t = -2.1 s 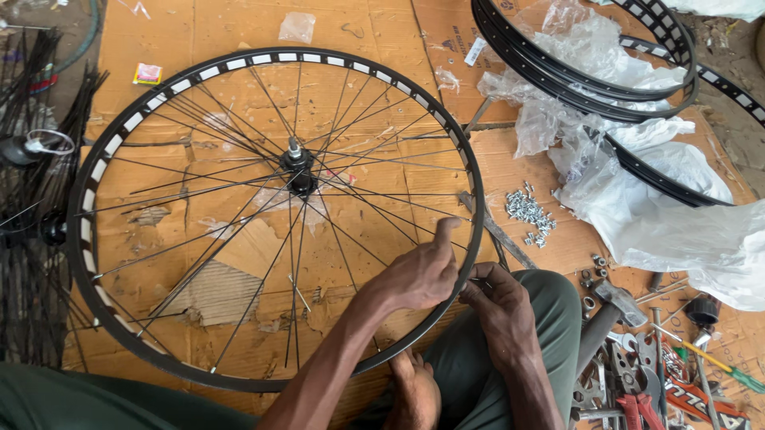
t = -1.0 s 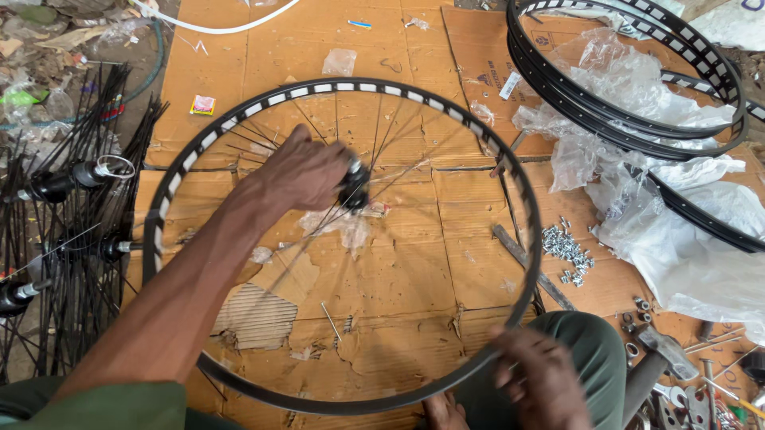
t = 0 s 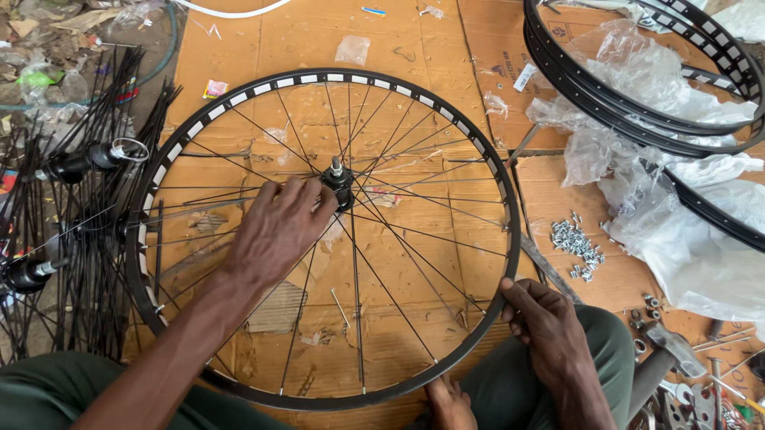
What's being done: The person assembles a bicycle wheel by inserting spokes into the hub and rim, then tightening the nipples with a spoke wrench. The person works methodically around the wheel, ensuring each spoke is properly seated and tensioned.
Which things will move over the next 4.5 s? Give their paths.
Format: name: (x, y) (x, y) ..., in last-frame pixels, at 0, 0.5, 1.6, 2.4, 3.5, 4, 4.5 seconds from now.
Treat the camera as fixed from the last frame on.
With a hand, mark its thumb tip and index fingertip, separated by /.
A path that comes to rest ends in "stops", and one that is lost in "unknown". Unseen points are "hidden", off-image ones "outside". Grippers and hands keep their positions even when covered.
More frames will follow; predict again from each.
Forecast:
black spoked bicycle wheel: (329, 222) (324, 220) (317, 218) (313, 218) stops
left hand: (294, 207)/(316, 186) (315, 232)/(317, 222) (413, 227)/(388, 237) (479, 270)/(480, 260) (490, 273)/(484, 244) (487, 267)/(478, 238) (484, 276)/(478, 233)
right hand: (507, 282)/(503, 301) (539, 289)/(533, 274) (522, 285)/(518, 278) (499, 295)/(503, 289) (517, 295)/(517, 270) (529, 280)/(525, 268) (524, 274)/(520, 266)

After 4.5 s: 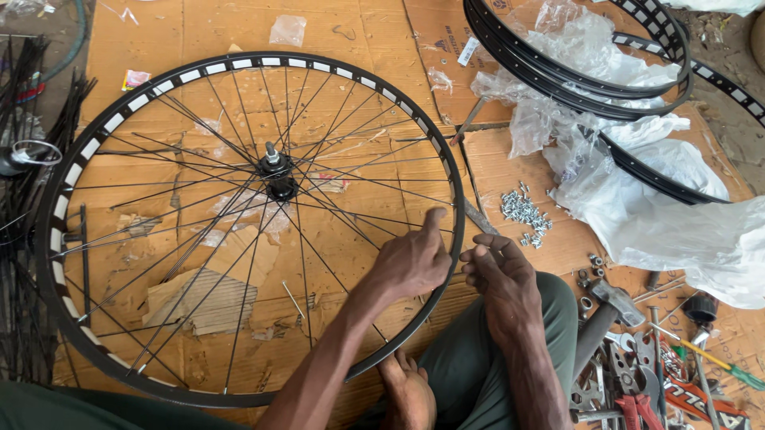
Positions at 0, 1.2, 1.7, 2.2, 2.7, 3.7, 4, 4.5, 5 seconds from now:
left hand: (443, 254)/(435, 212) (466, 257)/(438, 275) (430, 252)/(433, 240) (434, 253)/(430, 241) (445, 246)/(442, 226) (438, 245)/(419, 252) (444, 250)/(430, 256) (452, 244)/(432, 254) (381, 216)/(360, 186)
right hand: (480, 249)/(476, 241) (476, 256)/(471, 250) (455, 279)/(458, 275) (446, 273)/(450, 269) (454, 269)/(454, 259) stops

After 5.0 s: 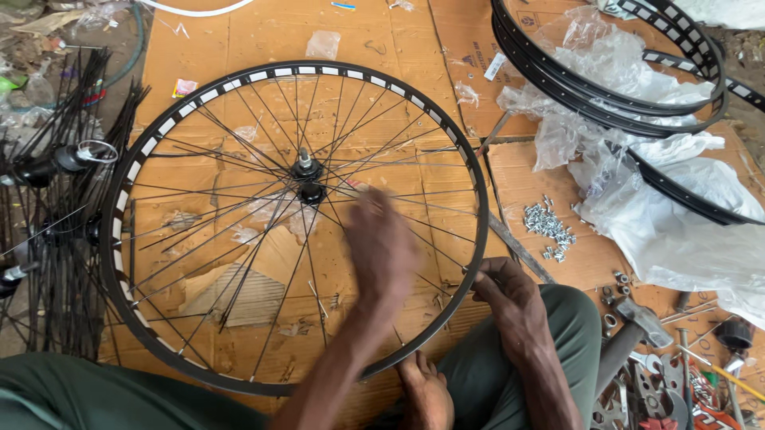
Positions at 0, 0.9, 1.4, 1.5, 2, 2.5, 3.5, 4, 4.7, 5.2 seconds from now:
left hand: (404, 222)/(385, 193) (283, 196)/(281, 183) (338, 204)/(334, 207) (332, 201)/(330, 211) (300, 201)/(324, 210) (345, 199)/(299, 185) (327, 186)/(313, 189) (334, 203)/(329, 203) (412, 246)/(387, 223) (461, 275)/(453, 261)
right hand: (475, 276)/(472, 274) (503, 268)/(497, 260) (490, 263)/(475, 273) (491, 263)/(476, 270) (490, 268)/(483, 269) (465, 287)/(469, 311) (493, 255)/(494, 276) (495, 254)/(490, 272) (497, 291)/(490, 281) (478, 300)/(486, 296)

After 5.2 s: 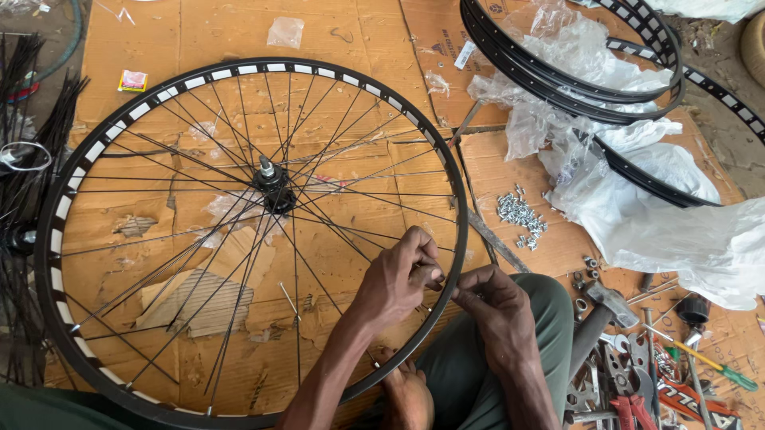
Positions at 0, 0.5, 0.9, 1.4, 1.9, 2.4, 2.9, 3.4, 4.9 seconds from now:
left hand: (438, 269)/(429, 254) (436, 270)/(426, 254) (442, 268)/(428, 253) (447, 258)/(446, 240) (443, 257)/(440, 231) (447, 252)/(437, 229) (443, 264)/(446, 226) (429, 343)/(415, 312) (438, 253)/(424, 259)
right hand: (455, 292)/(463, 288) (452, 288)/(455, 281) (458, 283)/(457, 273) (463, 279)/(462, 263) (455, 281)/(454, 268) (484, 272)/(486, 252) (491, 255)/(479, 254) (497, 260)/(492, 257) (460, 281)/(462, 276)

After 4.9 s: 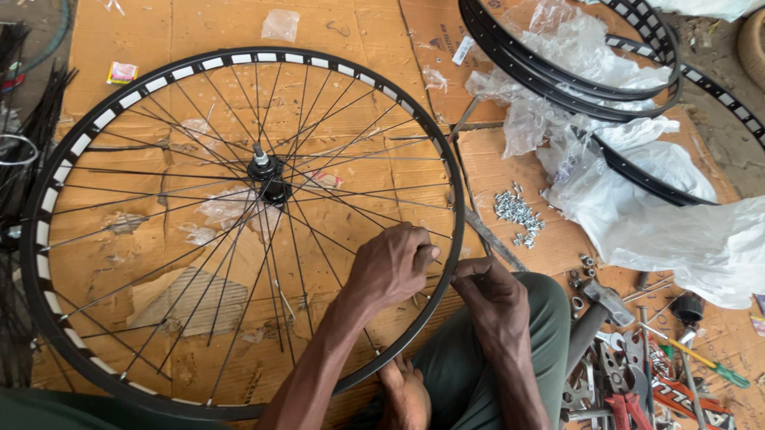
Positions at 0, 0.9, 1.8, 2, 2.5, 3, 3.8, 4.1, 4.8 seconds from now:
left hand: (435, 251)/(421, 257) (434, 255)/(424, 257) (436, 261)/(426, 264) (434, 259)/(428, 263) (439, 258)/(433, 261) (440, 259)/(432, 263) (437, 259)/(431, 263) (440, 258)/(431, 263) (443, 270)/(435, 265)

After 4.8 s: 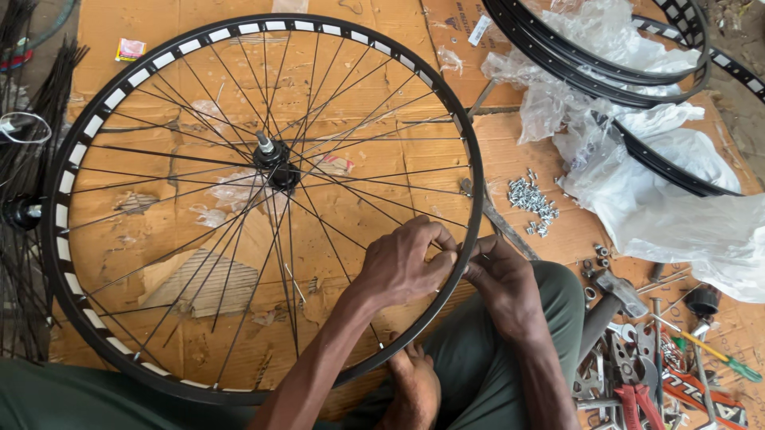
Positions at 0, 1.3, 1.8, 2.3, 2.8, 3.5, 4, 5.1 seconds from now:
black spoked bicycle wheel: (268, 192) (260, 193) (258, 192) (254, 192) (259, 187) (260, 173) (259, 149) (256, 124)
red-handled pliers: (631, 389) (631, 389) (631, 389) (631, 389) (631, 389) outside hidden hidden
left hand: (454, 257)/(446, 252) (440, 250)/(434, 251) (439, 261)/(436, 260) (436, 256)/(427, 259) (438, 251)/(431, 252) (444, 217)/(437, 221) (435, 170)/(430, 175) (430, 131)/(427, 137)
right hand: (461, 268)/(463, 255) (455, 272)/(457, 262) (459, 276)/(463, 267) (556, 238)/(554, 228) (635, 299)/(637, 302) (602, 344)/(599, 328) (588, 351)/(597, 343) (500, 230)/(465, 230)

